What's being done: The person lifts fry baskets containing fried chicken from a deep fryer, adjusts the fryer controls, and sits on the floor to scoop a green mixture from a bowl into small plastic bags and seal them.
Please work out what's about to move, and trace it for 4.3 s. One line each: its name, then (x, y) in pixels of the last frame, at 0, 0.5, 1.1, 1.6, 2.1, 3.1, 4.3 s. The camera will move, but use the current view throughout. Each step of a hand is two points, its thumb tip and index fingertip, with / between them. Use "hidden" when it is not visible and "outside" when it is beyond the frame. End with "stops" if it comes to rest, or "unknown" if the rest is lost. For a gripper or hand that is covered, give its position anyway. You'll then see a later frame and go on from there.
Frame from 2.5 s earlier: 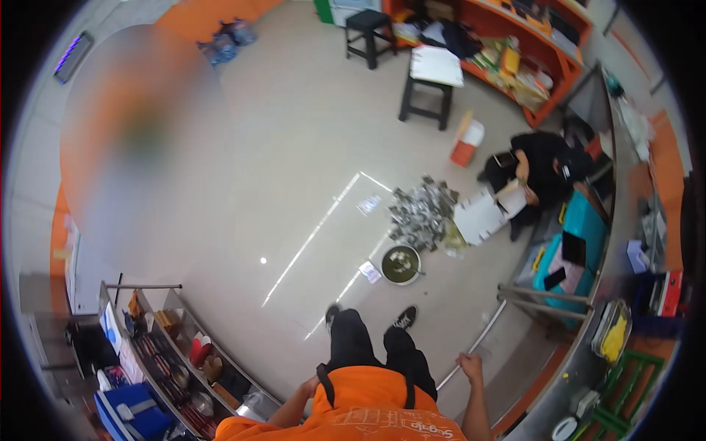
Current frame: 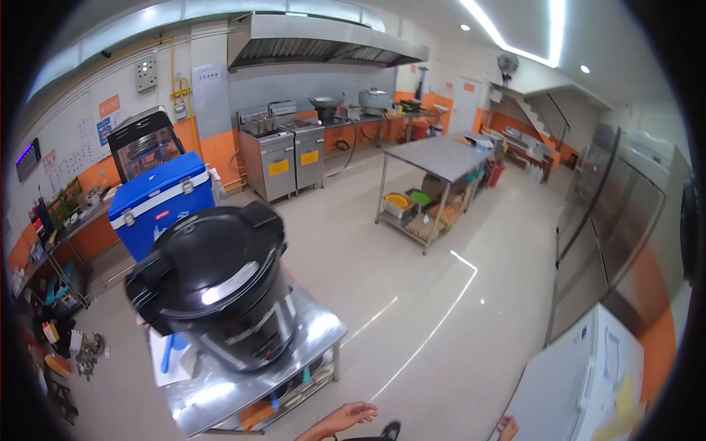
wire fry basket with red handle and fried chicken: hidden hidden (290, 125) (290, 125) (289, 121) (290, 110) (287, 108)

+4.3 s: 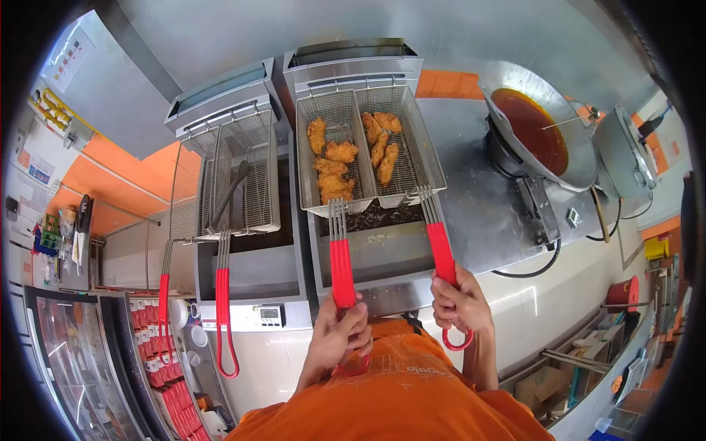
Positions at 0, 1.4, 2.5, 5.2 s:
wire fry basket with red handle and fried chicken: (398, 146) (395, 161) stops
steel fryer cabinet door with yellow label: hidden (368, 300) (320, 326) hidden
left hand: (364, 306)/(359, 297) (416, 295)/(416, 299) (289, 364)/(287, 369) unknown
right hand: (435, 281)/(438, 280) (500, 413)/(495, 414) (397, 357)/(397, 359) unknown

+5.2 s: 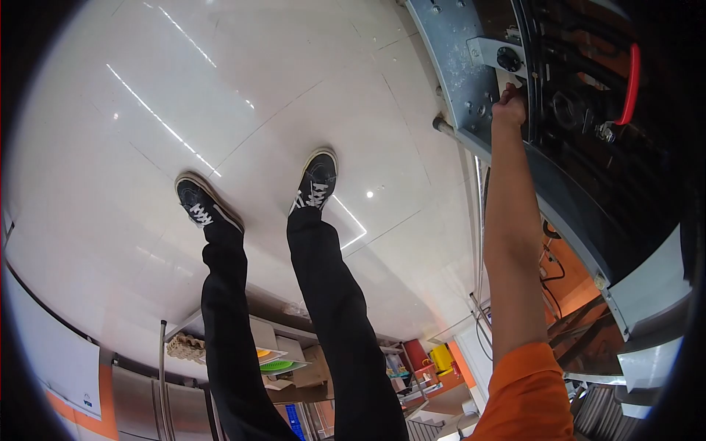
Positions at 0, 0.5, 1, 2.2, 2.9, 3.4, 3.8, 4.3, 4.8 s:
steel fryer cabinet door with yellow label: hidden hidden hidden (661, 285) (668, 301) (668, 301) (668, 301) (668, 301) hidden

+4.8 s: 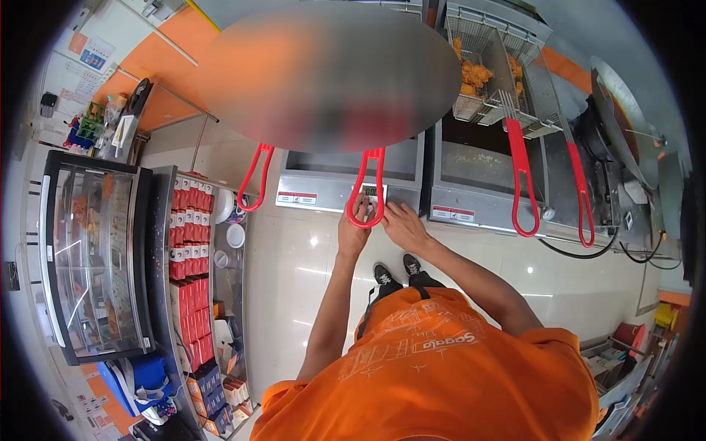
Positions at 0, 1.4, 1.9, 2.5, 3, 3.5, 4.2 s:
left hand: (371, 212)/(367, 198) (310, 397)/(305, 391) outside outside outside unknown
right hand: (387, 222)/(379, 204) (373, 325)/(371, 316) (256, 373)/(257, 367) outside outside unknown

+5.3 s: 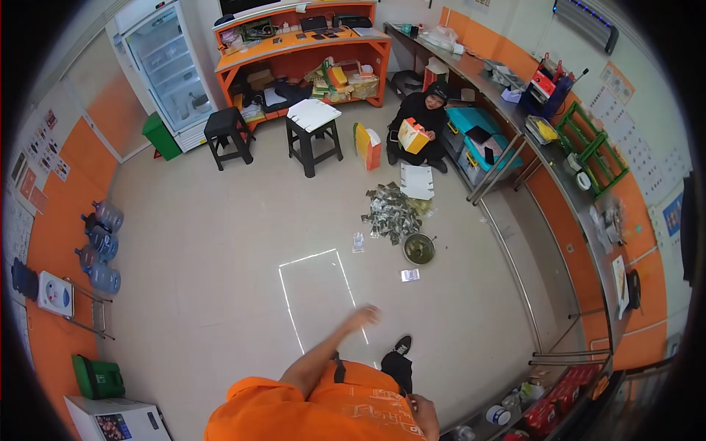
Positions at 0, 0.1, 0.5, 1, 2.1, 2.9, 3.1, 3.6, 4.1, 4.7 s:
pack of small plastic bags with printed label: (410, 275) (410, 275) (410, 275) (410, 275) (406, 270) (395, 267) (397, 263) (402, 254) (416, 254) (417, 254)
left hand: (372, 318)/(376, 318) (322, 304)/(319, 303) (408, 308)/(393, 306) (414, 310)/(410, 311) (405, 277)/(406, 265) (388, 273)/(391, 261) (390, 269)/(393, 256) (396, 259)/(400, 243) (413, 261)/(414, 245) (406, 255)/(407, 254)
right hand: (406, 398)/(409, 396) (428, 383)/(430, 383) (450, 315)/(456, 322) (469, 312)/(469, 317) (411, 275)/(408, 268) (427, 288)/(426, 284) (440, 292)/(438, 288) (443, 266)/(444, 262) (419, 251)/(418, 244) (425, 251)/(426, 244)

